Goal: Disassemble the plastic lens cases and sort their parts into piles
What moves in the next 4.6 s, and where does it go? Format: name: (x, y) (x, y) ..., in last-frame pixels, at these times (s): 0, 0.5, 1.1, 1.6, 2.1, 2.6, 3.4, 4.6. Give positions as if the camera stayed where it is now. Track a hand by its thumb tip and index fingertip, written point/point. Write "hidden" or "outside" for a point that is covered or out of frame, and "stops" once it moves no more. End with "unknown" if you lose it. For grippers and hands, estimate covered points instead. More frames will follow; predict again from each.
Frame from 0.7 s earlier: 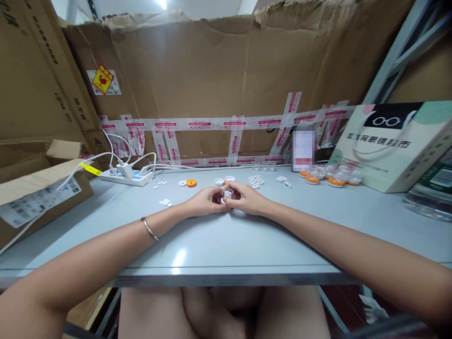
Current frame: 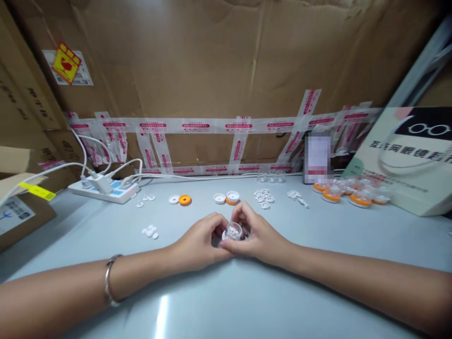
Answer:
clear plastic cup: (234, 231) (233, 223) (231, 219) (232, 219) (231, 222) (231, 221) (231, 223) (252, 172)
left hand: (236, 252)/(228, 240) (230, 235)/(230, 214) (230, 235)/(230, 210) (230, 235)/(229, 208) (231, 237)/(229, 208) (230, 239)/(228, 209) (233, 242)/(226, 212) (231, 245)/(227, 212)
right hand: (222, 245)/(235, 224) (229, 232)/(224, 206) (232, 236)/(228, 200) (230, 233)/(228, 202) (228, 239)/(227, 201) (230, 237)/(227, 203) (226, 244)/(228, 212) (249, 172)/(249, 168)

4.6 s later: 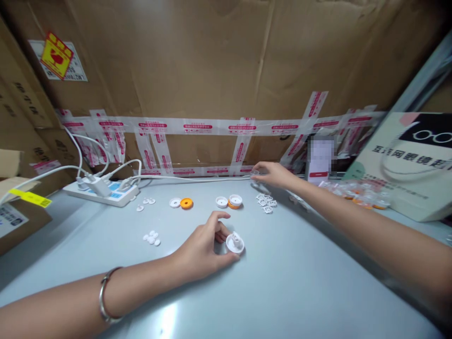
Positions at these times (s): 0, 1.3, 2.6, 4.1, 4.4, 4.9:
white round cap: (235, 245) (230, 236) (230, 223) stops
white lens holder stem: (237, 239) (233, 229) (235, 230) (240, 240) (233, 230) (232, 229)
white lens basket lid: hidden (235, 229) (240, 229) (247, 237) (266, 194) (279, 209)
left hand: (239, 256)/(233, 221) (235, 243)/(231, 238) (237, 236)/(242, 229) (238, 243)/(247, 236) (231, 233)/(239, 227) (230, 232)/(239, 226)
right hand: (253, 176)/(253, 172) (233, 232)/(228, 236) (238, 230)/(240, 231) (237, 231)/(241, 236) (264, 197)/(267, 198) (275, 207)/(281, 205)

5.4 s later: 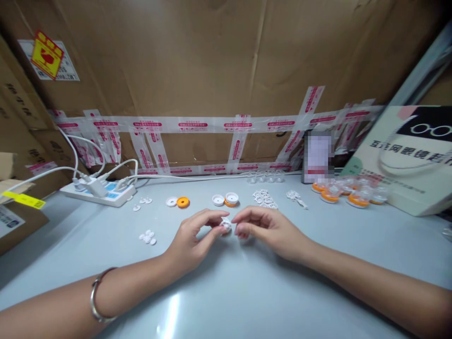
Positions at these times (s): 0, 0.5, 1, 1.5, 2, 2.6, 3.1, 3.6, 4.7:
white lens holder stem: (226, 223) (230, 226) (229, 230) (232, 236) (234, 239) (234, 241) (230, 237) (228, 235) (295, 190)
white lens basket lid: (226, 227) (230, 228) (230, 231) (232, 236) (234, 239) (235, 240) (265, 180) (262, 194) hidden
left hand: (222, 228)/(229, 219) (226, 233)/(235, 222) (226, 235)/(236, 225) (229, 239)/(236, 233) (230, 242)/(235, 241) (229, 243)/(237, 238) (226, 241)/(233, 235) (226, 239)/(231, 233) (225, 238)/(231, 226)
right hand: (236, 225)/(234, 224) (227, 237)/(232, 228) (230, 234)/(229, 233) (228, 239)/(230, 235) (229, 241)/(229, 238) (228, 241)/(231, 235) (262, 181)/(263, 183) (261, 193)/(264, 194) (294, 185)/(295, 186)

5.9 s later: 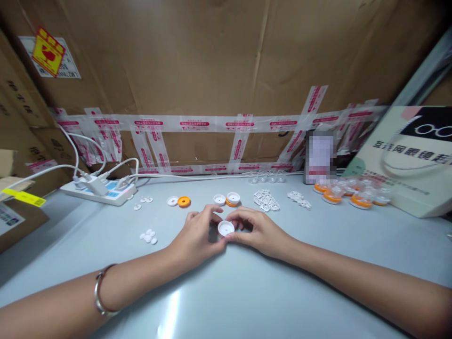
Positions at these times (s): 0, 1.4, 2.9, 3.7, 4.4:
white round cap: (226, 228) (236, 197) stops
small white gear: hidden (222, 233) (222, 235) (182, 215) hidden
left hand: (224, 239)/(224, 215) (230, 244)/(225, 233) (220, 233)/(224, 238) (191, 216)/(191, 222) unknown
right hand: (224, 237)/(225, 228) (228, 252)/(225, 230) (229, 242)/(220, 233) stops

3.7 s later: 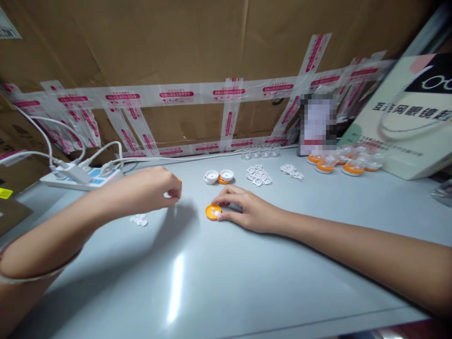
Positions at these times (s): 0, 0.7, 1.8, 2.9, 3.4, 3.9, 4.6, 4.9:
small white gear: (218, 215) (218, 214) (172, 192) hidden hidden hidden hidden hidden

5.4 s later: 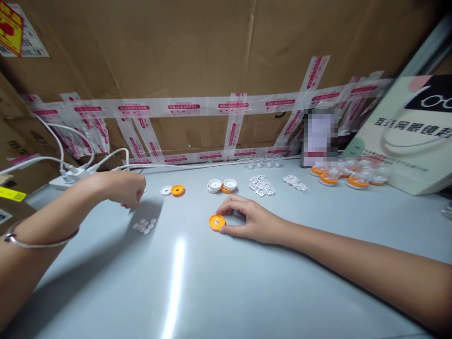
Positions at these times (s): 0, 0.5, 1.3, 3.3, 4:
orange ring base: (218, 222) (220, 216) (164, 189) stops
small white geared disc: (217, 221) (217, 222) (217, 222) (132, 193) (132, 196)
assembled orange and clear lens case: hidden hidden (336, 173) (303, 219) (234, 223)
left hand: (127, 198)/(128, 207) (211, 221)/(210, 219) (158, 187)/(157, 192) (137, 197)/(139, 198) (152, 185)/(151, 185)
right hand: (221, 230)/(217, 219) (222, 225)/(218, 214) (226, 211)/(219, 206) (295, 213)/(301, 208) (230, 222)/(236, 217)

